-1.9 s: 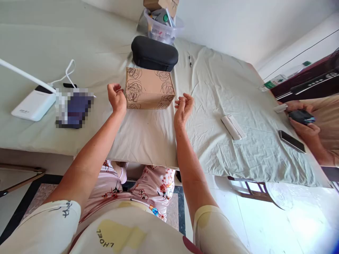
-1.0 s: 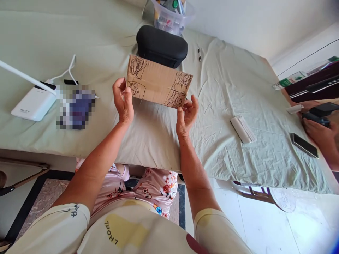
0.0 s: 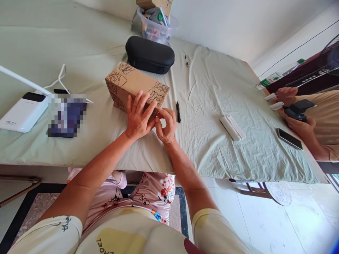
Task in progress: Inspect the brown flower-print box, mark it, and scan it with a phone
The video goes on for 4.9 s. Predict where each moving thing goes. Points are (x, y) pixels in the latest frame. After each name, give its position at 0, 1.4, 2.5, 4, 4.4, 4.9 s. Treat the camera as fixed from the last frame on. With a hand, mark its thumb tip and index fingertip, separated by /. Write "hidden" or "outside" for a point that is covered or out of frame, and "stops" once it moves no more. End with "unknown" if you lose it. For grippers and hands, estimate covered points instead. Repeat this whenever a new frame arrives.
brown flower-print cardboard box: (137, 90) (145, 90) (145, 89) (148, 92) (152, 86) (150, 94)
left hand: (158, 118)/(156, 103) (121, 98)/(122, 98) (149, 109)/(145, 98) (134, 110)/(127, 94) (129, 98)/(122, 88) (136, 102)/(121, 85)
right hand: (158, 120)/(157, 108) (159, 112)/(158, 105) (153, 116)/(152, 107) (163, 113)/(166, 105) (172, 110)/(184, 96) (170, 109)/(173, 98)

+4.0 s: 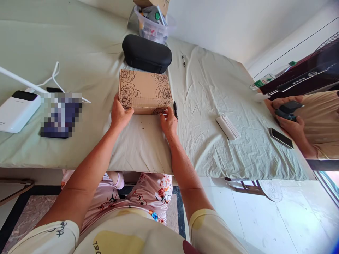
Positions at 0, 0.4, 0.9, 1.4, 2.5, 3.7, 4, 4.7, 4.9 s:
brown flower-print cardboard box: (145, 92) (149, 86) (147, 94) (142, 91) (139, 89) (143, 90) (138, 92) (149, 94) (150, 94)
left hand: (130, 109)/(123, 93) (125, 98)/(118, 87) (133, 102)/(117, 84) (140, 105)/(128, 86) (142, 107)/(133, 91) (126, 103)/(124, 99) (116, 100)/(109, 86) (142, 111)/(146, 104) (140, 109)/(145, 104)
right hand: (160, 113)/(163, 105) (169, 109)/(181, 96) (167, 109)/(170, 98) (161, 115)/(163, 103) (160, 110)/(160, 105) (149, 115)/(156, 102) (141, 124)/(138, 116) (144, 122)/(142, 107) (150, 115)/(152, 102)

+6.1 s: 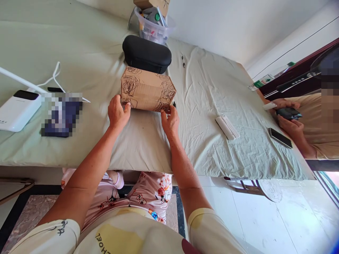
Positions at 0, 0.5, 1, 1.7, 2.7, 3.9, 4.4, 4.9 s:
brown flower-print cardboard box: (148, 90) (148, 97) (148, 97) (137, 88) (140, 88) (144, 89) (140, 88) (143, 86)
left hand: (129, 103)/(123, 99) (129, 98)/(117, 83) (136, 101)/(128, 87) (150, 115)/(146, 99) (152, 118)/(145, 103) (143, 111)/(143, 98) (130, 103)/(131, 91) (125, 100)/(122, 90)
right hand: (162, 110)/(165, 104) (172, 111)/(181, 95) (172, 110)/(178, 97) (155, 119)/(153, 108) (163, 112)/(164, 99) (163, 112)/(165, 98) (151, 116)/(152, 109) (157, 110)/(168, 97)

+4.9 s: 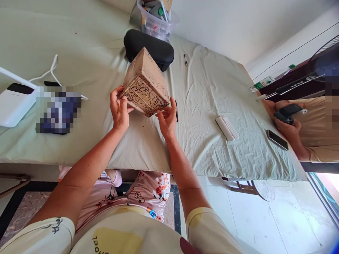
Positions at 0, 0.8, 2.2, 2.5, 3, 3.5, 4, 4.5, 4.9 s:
brown flower-print cardboard box: (145, 83) (139, 88) (148, 89) (145, 88) (141, 89) (141, 86) stops
black marker pen: (177, 115) (177, 115) (177, 115) (177, 115) (177, 115) (177, 115) (175, 109) (176, 103) (163, 109)
left hand: (125, 97)/(122, 86) (123, 94)/(111, 84) (127, 100)/(129, 91) (125, 99)/(125, 90) (131, 102)/(129, 92) (146, 112)/(146, 107) (144, 109)/(142, 107) (147, 110)/(144, 100) (148, 110)/(144, 102)
right hand: (158, 109)/(170, 96) (144, 120)/(141, 116) (165, 108)/(174, 95) (159, 111)/(164, 101) (156, 114)/(156, 116) (157, 112)/(161, 101) (174, 116)/(172, 110) (169, 109)/(171, 101) (161, 113)/(159, 109)

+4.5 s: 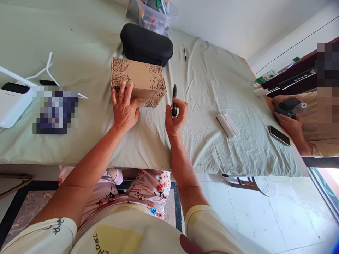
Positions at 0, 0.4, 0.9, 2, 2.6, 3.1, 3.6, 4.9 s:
black marker pen: (174, 100) (161, 106) (162, 109) (179, 103) (178, 106) stops
dark smartphone with lit screen: (56, 113) (56, 113) (56, 113) (56, 113) (56, 113) (56, 113) (56, 113) (139, 109)
left hand: (145, 107)/(142, 98) (147, 108)/(142, 99) (141, 109)/(143, 105) (132, 99)/(126, 85) (116, 91)/(110, 91) (121, 99)/(114, 91) (84, 138)/(85, 133) (145, 127)/(126, 117)
right hand: (168, 106)/(170, 98) (160, 111)/(158, 106) (160, 109)/(159, 108) (171, 108)/(175, 104) (151, 111)/(160, 97) (162, 109)/(162, 101) (161, 108)/(163, 102) (155, 113)/(156, 103)

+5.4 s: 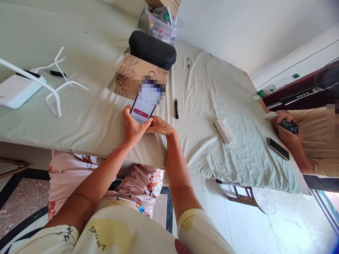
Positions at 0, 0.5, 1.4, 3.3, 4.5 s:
brown flower-print cardboard box: (141, 75) (141, 75) (141, 75) (155, 75) (150, 76)
dark smartphone with lit screen: (146, 102) (133, 103) (78, 101) stops
left hand: (148, 119)/(131, 105) (137, 119)/(118, 104) (103, 111)/(92, 96) (148, 109)/(134, 83) (147, 110)/(134, 90)
right hand: (140, 132)/(137, 126) (139, 130)/(136, 123) (153, 108)/(165, 94) (148, 106)/(154, 104) (147, 107)/(153, 103)

